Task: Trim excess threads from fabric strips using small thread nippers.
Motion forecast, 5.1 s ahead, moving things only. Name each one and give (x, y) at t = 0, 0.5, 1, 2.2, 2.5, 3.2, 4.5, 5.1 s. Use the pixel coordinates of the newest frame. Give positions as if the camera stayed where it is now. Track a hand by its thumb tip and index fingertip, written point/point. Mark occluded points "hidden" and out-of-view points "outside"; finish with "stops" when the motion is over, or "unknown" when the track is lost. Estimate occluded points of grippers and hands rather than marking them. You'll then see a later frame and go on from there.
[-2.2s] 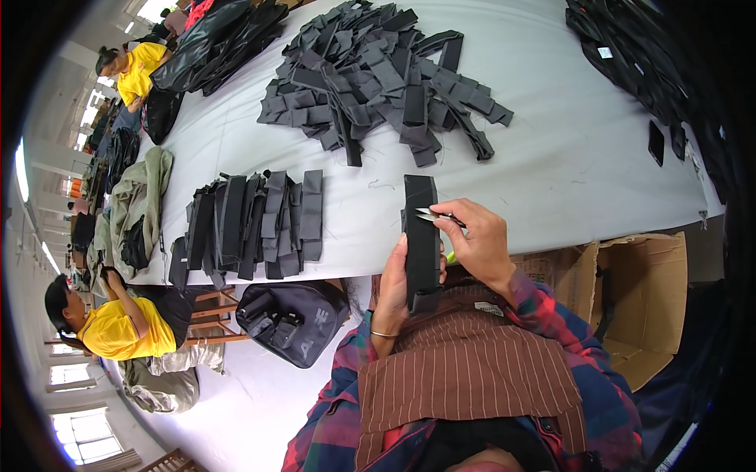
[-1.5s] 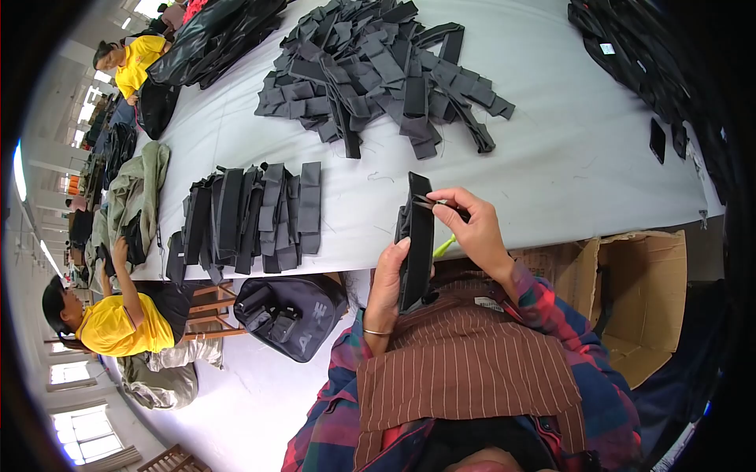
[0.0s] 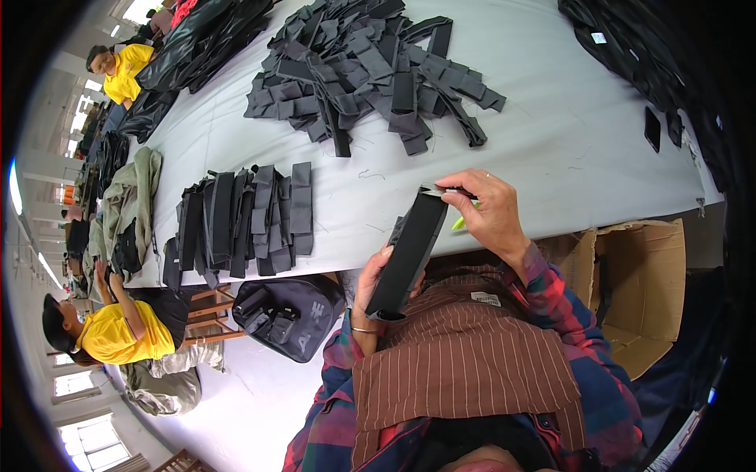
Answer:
dark gray fabric strip: (408, 253) (411, 253) (399, 225) (368, 238) (350, 260) (375, 240) (383, 231) (390, 219)
thread nippers with green cord: (456, 192) (451, 194) (428, 232) (428, 260) (428, 262) (423, 257) (427, 230) (407, 262)
left hand: (384, 247)/(418, 247) (384, 246)/(418, 247) (383, 231)/(398, 212) (373, 245)/(393, 215) (389, 278)/(379, 220) (366, 254)/(384, 237) (403, 281)/(397, 240) (404, 257)/(402, 240)
right hand: (450, 194)/(448, 184) (450, 193)/(449, 185) (432, 235)/(428, 223) (428, 260)/(418, 252) (428, 260)/(417, 254) (428, 262)/(416, 253) (422, 237)/(418, 226) (411, 264)/(400, 252)

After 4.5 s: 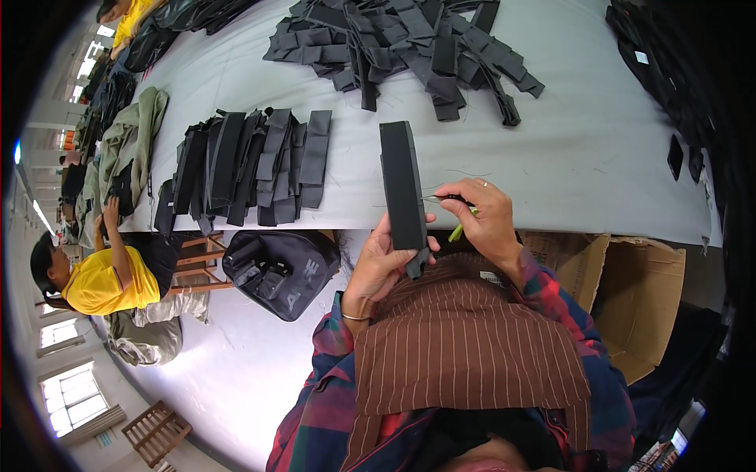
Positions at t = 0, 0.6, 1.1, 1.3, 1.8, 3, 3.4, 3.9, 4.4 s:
dark gray fabric strip: (403, 192) (411, 182) (412, 192) (418, 221) (425, 203) (414, 201) (429, 197) stops
thread nippers with green cord: (450, 199) (426, 229) (430, 231) (452, 208) (470, 162) (454, 199) (465, 160) (447, 190) (431, 203)
left hand: (417, 249)/(415, 204) (420, 224)/(421, 205) (422, 228)/(422, 206) (427, 238)/(431, 218) (415, 227)/(419, 224) (407, 211)/(408, 205) (416, 220)/(415, 214) (413, 218)/(408, 219) (416, 220)/(408, 215)
right hand: (444, 206)/(441, 194) (430, 233)/(420, 217) (438, 231)/(419, 210) (449, 210)/(438, 194) (451, 172)/(451, 182) (458, 200)/(452, 188) (465, 164)/(465, 153) (446, 196)/(445, 182) (438, 204)/(437, 196)

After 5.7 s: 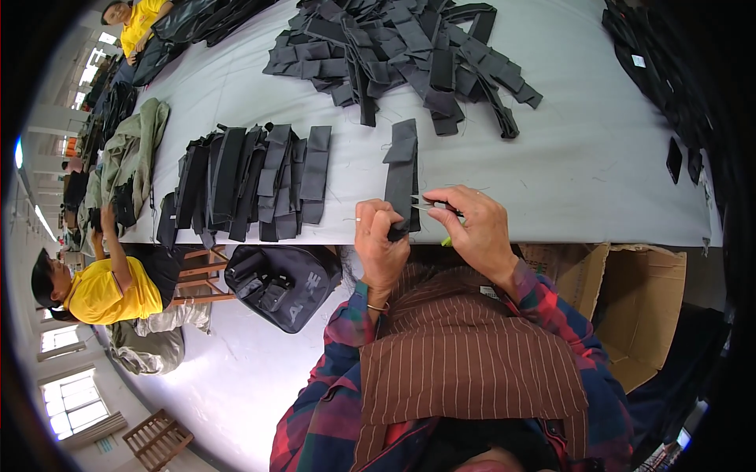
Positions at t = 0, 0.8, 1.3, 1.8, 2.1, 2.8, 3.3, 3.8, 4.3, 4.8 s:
dark gray fabric strip: (402, 179) (421, 180) (419, 179) (406, 185) (402, 193) (423, 191) (427, 192) (429, 190) (403, 174) (394, 175)
thread nippers with green cord: (438, 204) (420, 212) (426, 210) (437, 191) (429, 221) (452, 207) (458, 203) (461, 196) (470, 197) (466, 209)
left hand: (398, 221)/(395, 218) (407, 235)/(407, 232) (408, 235)/(408, 232) (394, 217)/(380, 214) (396, 220)/(386, 192) (423, 215)/(432, 207) (431, 218)/(436, 201) (436, 209)/(440, 198) (415, 200)/(416, 183) (404, 201)/(404, 184)
right hand: (436, 212)/(434, 197) (421, 214)/(424, 207) (426, 213)/(430, 207) (434, 201)/(436, 187) (430, 243)/(421, 211) (436, 214)/(440, 205) (447, 209)/(449, 199) (451, 200)/(450, 190) (459, 206)/(457, 183) (462, 216)/(459, 200)

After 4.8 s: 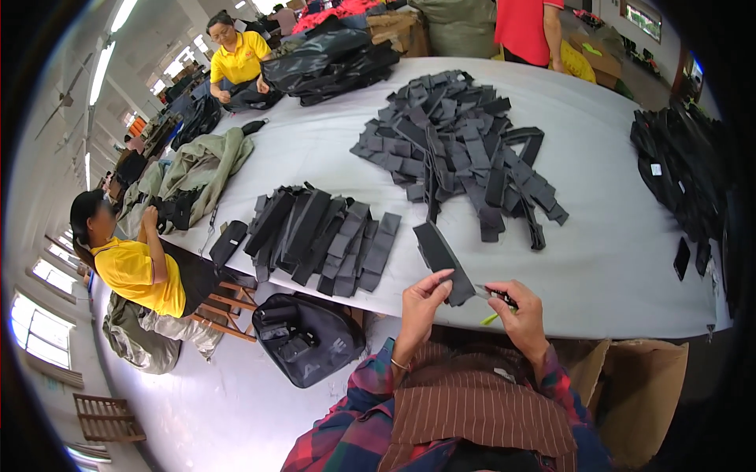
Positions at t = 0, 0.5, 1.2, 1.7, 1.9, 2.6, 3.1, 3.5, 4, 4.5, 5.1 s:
dark gray fabric strip: (444, 262) (435, 256) (442, 257) (454, 261) (457, 263) (453, 257) (455, 260) (475, 296) (470, 318) stops
thread nippers with green cord: (496, 294) (485, 293) (492, 295) (495, 291) (496, 289) (497, 295) (498, 296) (501, 292) (509, 273) (487, 276) (487, 278)
left hand: (449, 283)/(450, 270) (442, 278)/(443, 264) (443, 280)/(445, 266) (448, 285)/(451, 279) (454, 291)/(455, 287) (452, 296)/(444, 301) (453, 297)/(444, 300) (463, 297)/(464, 279) (467, 288)/(475, 268) (456, 282)/(471, 273) unknown
right hand: (492, 299)/(491, 287) (486, 299)/(487, 287) (490, 299)/(493, 289) (480, 295)/(482, 284) (481, 292)/(482, 290) (492, 297)/(492, 287) (486, 301)/(490, 281) (490, 293)/(491, 281) (489, 281)/(485, 270) (485, 287)/(482, 270) (497, 280)/(490, 270)

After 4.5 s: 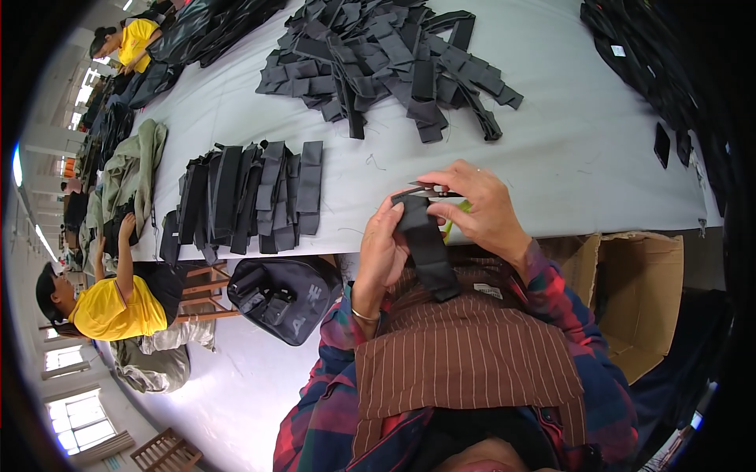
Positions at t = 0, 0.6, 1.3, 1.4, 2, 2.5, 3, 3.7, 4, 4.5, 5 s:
dark gray fabric strip: (425, 244) (426, 245) (427, 246) (428, 247) (427, 238) (436, 228) (471, 224) (415, 217) (407, 212) (387, 202) (385, 195)
thread nippers with green cord: (436, 190) (437, 192) (438, 195) (436, 195) (441, 177) (469, 154) (502, 172) (493, 282) (463, 279) (450, 248) (450, 210)
right hand: (437, 204)/(427, 185) (451, 192)/(438, 182) (453, 194)/(436, 185) (451, 194)/(435, 185) (430, 184)/(432, 183) (451, 164)/(445, 162) (487, 177)/(480, 188) (460, 263)/(486, 266) (449, 249)/(470, 259) (445, 242)/(450, 240) (448, 212)/(444, 199)

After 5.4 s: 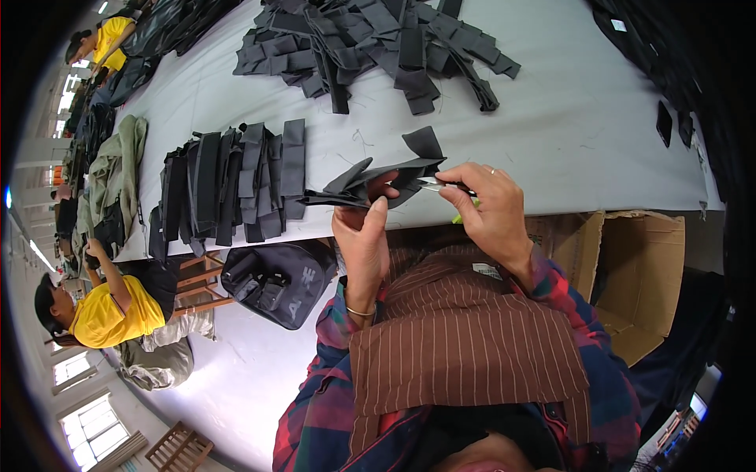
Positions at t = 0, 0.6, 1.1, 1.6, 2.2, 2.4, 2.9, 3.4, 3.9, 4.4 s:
dark gray fabric strip: (376, 179) (376, 188) (379, 187) (381, 189) (411, 219) stops
thread nippers with green cord: (445, 185) (424, 189) (411, 186) (441, 192) (415, 163) (421, 154) (430, 155) (433, 158) (435, 218) (443, 198)
left hand: (383, 198)/(370, 170) (398, 209)/(380, 183) (404, 210)/(386, 188) (376, 188)/(367, 171) (416, 206)/(398, 201) (419, 209)/(400, 205) (420, 213)/(402, 207) (418, 213)/(404, 208) (403, 203)/(399, 197) (399, 198)/(394, 190)
right hand: (446, 189)/(446, 178) (431, 192)/(429, 183) (418, 188)/(422, 185) (440, 191)/(434, 185) (418, 169)/(418, 157) (424, 156)/(422, 146) (435, 157)/(432, 149) (438, 161)/(434, 149) (448, 210)/(435, 203) (432, 207)/(427, 186)

